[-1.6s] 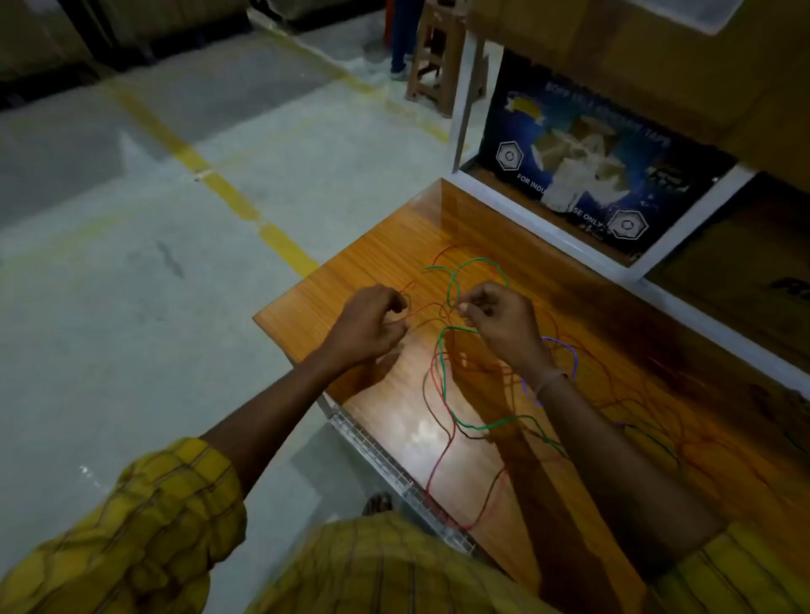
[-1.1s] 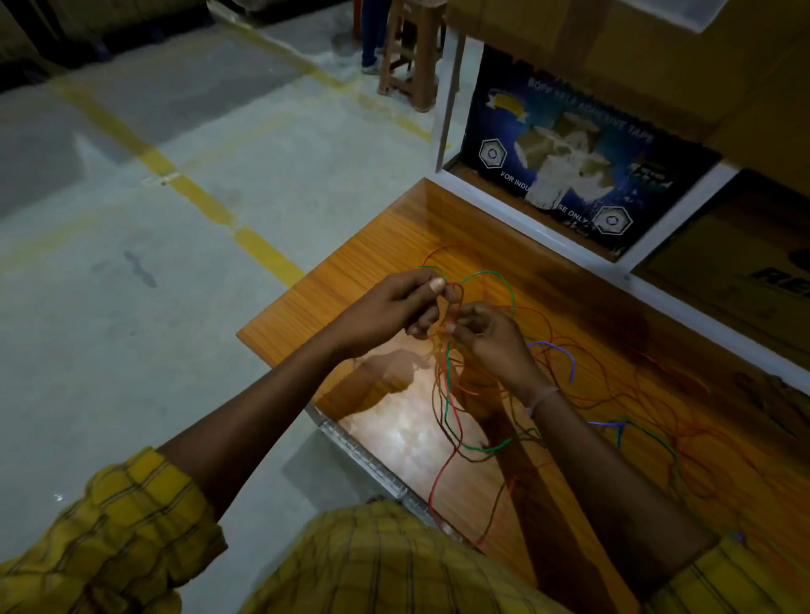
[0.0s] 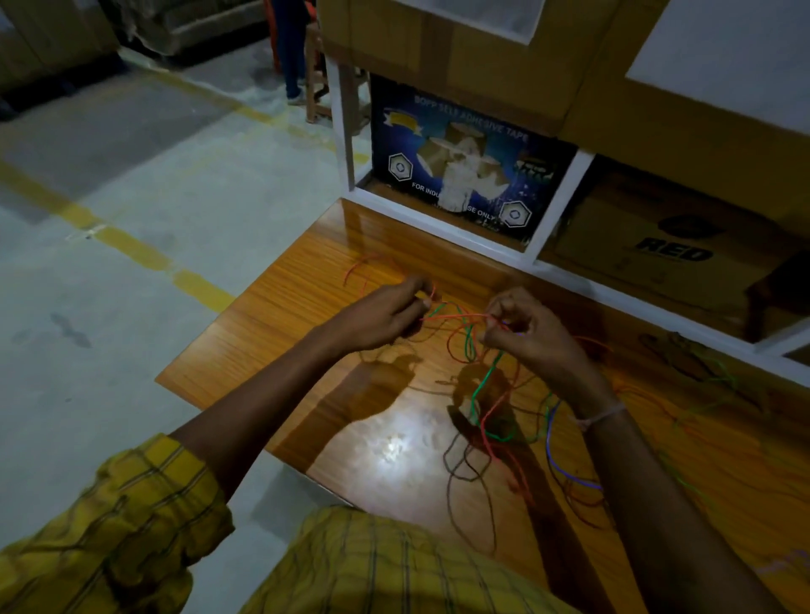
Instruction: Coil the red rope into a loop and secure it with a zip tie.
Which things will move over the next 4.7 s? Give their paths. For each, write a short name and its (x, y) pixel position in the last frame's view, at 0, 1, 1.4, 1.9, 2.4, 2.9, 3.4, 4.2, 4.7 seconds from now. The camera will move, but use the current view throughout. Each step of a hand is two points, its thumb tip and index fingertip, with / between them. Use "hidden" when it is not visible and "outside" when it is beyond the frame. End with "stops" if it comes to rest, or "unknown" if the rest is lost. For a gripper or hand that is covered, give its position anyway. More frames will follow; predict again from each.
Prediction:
red rope: (458, 317) (449, 301) (468, 290) (507, 322) (502, 307) (506, 274) (513, 303) (503, 268) (516, 296)
left hand: (426, 299)/(429, 299) (440, 247)/(468, 254) (479, 218)/(504, 211) (512, 281)/(523, 271) (492, 304)/(509, 325) (514, 227)/(532, 240) (491, 292)/(482, 305) (508, 242)/(523, 235) (505, 279)/(506, 321)
right hand: (479, 336)/(490, 331) (438, 357)/(448, 323) (429, 401)/(414, 382) (523, 364)/(514, 368) (619, 282)/(607, 282) (478, 353)/(479, 392) (673, 302)/(631, 307) (473, 392)/(476, 401) (696, 250)/(655, 256)

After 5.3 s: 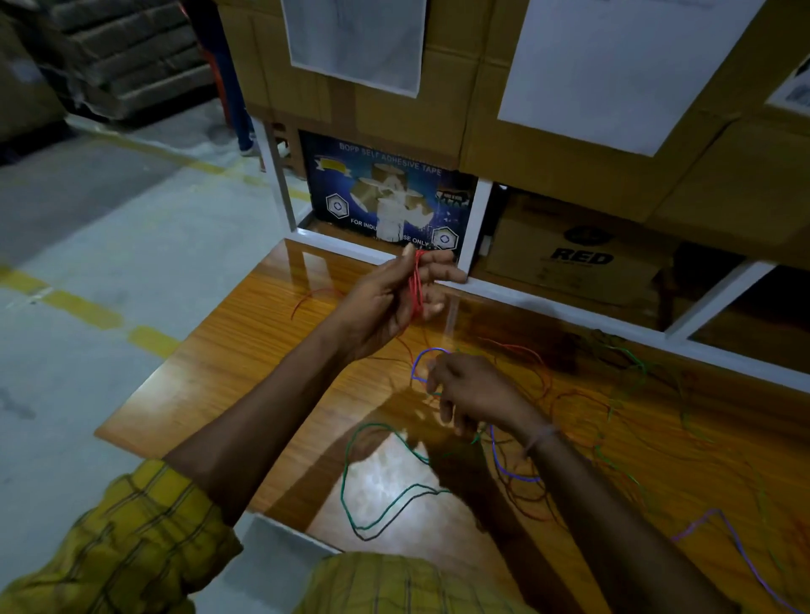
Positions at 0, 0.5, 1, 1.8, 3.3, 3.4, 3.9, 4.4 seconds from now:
red rope: (416, 285) (430, 304) (428, 286) (467, 326) (460, 329) (456, 330) (435, 304) (440, 288)
left hand: (412, 248)/(450, 260) (429, 295)/(429, 322) (427, 254)/(474, 282) (458, 310)/(462, 349) (463, 302)/(477, 350) (462, 303)/(482, 346) (415, 286)/(433, 309) (427, 259)/(468, 270)
right hand: (431, 368)/(432, 390) (524, 291)/(503, 303) (473, 314)/(470, 340) (624, 286)/(582, 286) (552, 329)/(532, 320) (538, 324)/(520, 323) (508, 353)/(509, 398) (443, 438)/(471, 449)

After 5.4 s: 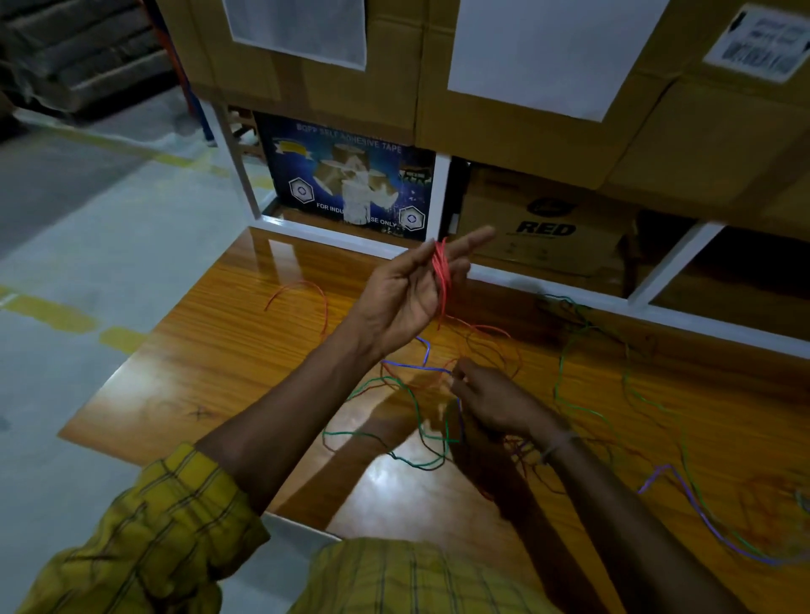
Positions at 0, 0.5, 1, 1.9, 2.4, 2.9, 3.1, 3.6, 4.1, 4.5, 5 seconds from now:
red rope: (440, 275) (461, 288) (528, 317) (573, 346) (553, 300) (546, 309) (553, 349) (549, 301) (560, 319) (549, 342) (541, 295)
left hand: (442, 248)/(481, 248) (477, 298)/(474, 317) (539, 297)/(578, 320) (566, 324)/(560, 364) (565, 284)/(596, 288) (538, 314)/(522, 327) (560, 324)/(568, 363) (569, 285)/(586, 297) (544, 318)/(531, 346) (575, 311)/(607, 352) (552, 301)/(539, 310)
right hand: (446, 382)/(456, 386) (558, 371)/(537, 361) (564, 322)/(560, 338) (708, 313)/(681, 329) (564, 375)/(560, 405) (705, 355)/(687, 369) (688, 285)/(671, 305) (557, 370)/(558, 393) (723, 347)/(686, 365) (610, 313)/(611, 332) (610, 384)/(597, 388)

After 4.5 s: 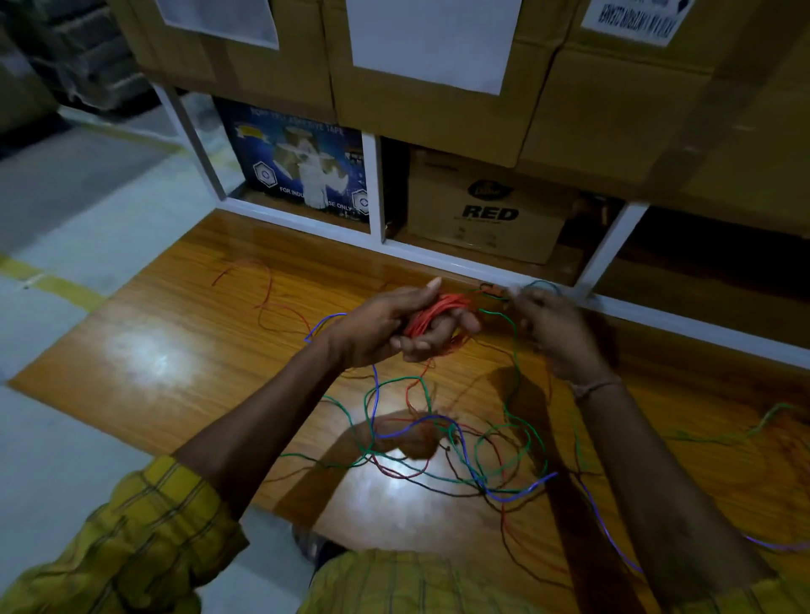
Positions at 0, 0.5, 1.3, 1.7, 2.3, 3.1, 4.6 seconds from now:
red rope: (434, 315) (415, 265) (430, 276) (425, 292) (432, 334) (436, 352) (421, 317)
left hand: (441, 281)/(477, 324) (435, 273)/(435, 285) (427, 249)/(464, 260) (446, 298)/(431, 327) (428, 318)/(430, 341) (447, 312)/(434, 324) (422, 282)/(410, 300)
right hand: (510, 292)/(508, 311) (462, 352)/(453, 357) (444, 358)/(438, 377) (463, 334)/(461, 354) (463, 338)/(470, 274) (469, 338)/(467, 342) (516, 305)/(508, 305)

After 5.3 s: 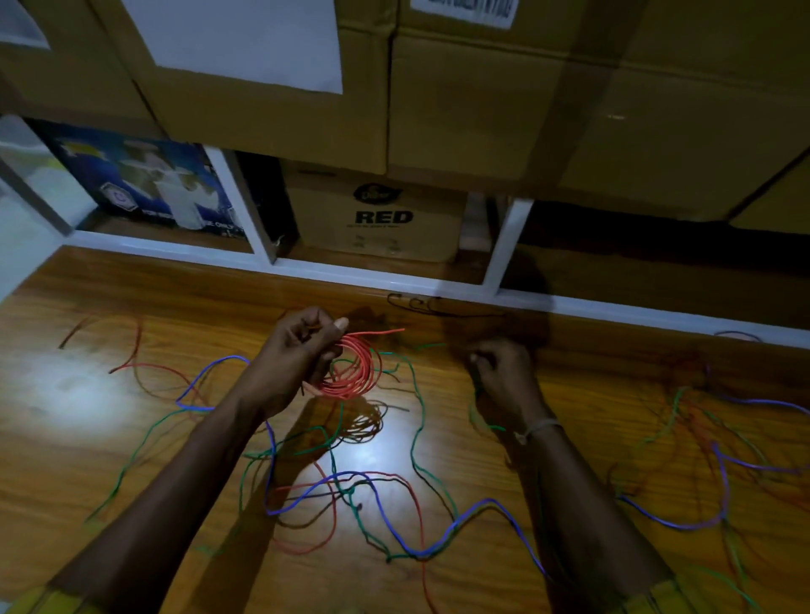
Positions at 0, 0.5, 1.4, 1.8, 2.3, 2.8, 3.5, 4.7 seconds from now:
red rope: (347, 367) (362, 372) (354, 387) (343, 401) (332, 394) (324, 383) (322, 378) (316, 385)
black zip tie: (471, 315) (482, 315) (429, 325) (353, 391) (337, 378) (337, 358) (333, 351) (331, 336)
left hand: (346, 322)/(329, 347) (358, 329)/(344, 352) (346, 337)/(335, 358) (333, 344)/(325, 366) (321, 350)/(313, 361) (318, 340)/(316, 352) (312, 335)/(326, 349) (316, 330)/(312, 328)
right hand: (476, 360)/(465, 355) (511, 323)/(506, 323) (443, 334)/(437, 310) (362, 395)/(368, 390) (347, 381)/(349, 379) (359, 363)/(345, 362) (356, 353)/(346, 352) (339, 345)/(355, 325)

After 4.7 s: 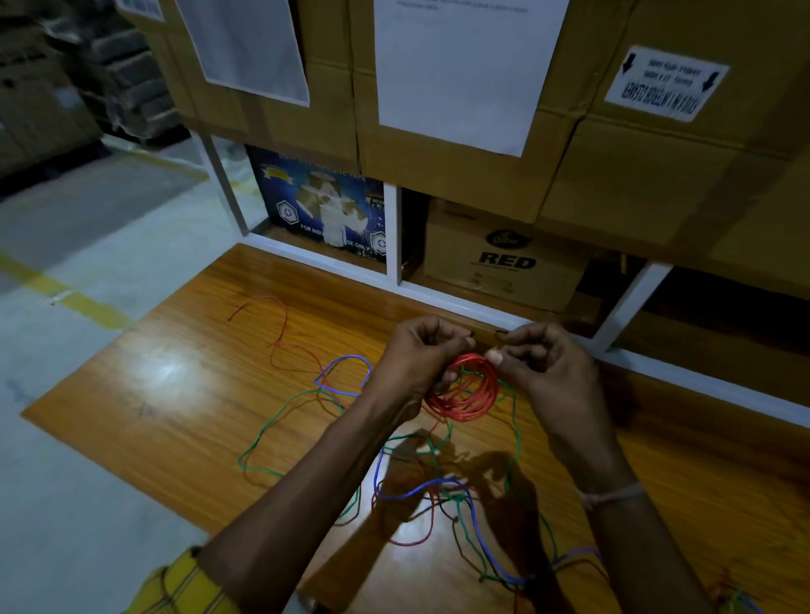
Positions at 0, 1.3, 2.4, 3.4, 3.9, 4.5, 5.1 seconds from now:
red rope: (463, 387) (472, 394) (467, 401) stops
left hand: (469, 341)/(468, 339) (474, 350)/(469, 353) (466, 357)/(463, 359) (462, 356)/(459, 357) (463, 355)/(463, 357) stops
right hand: (491, 357)/(508, 343) (495, 360)/(490, 351) stops

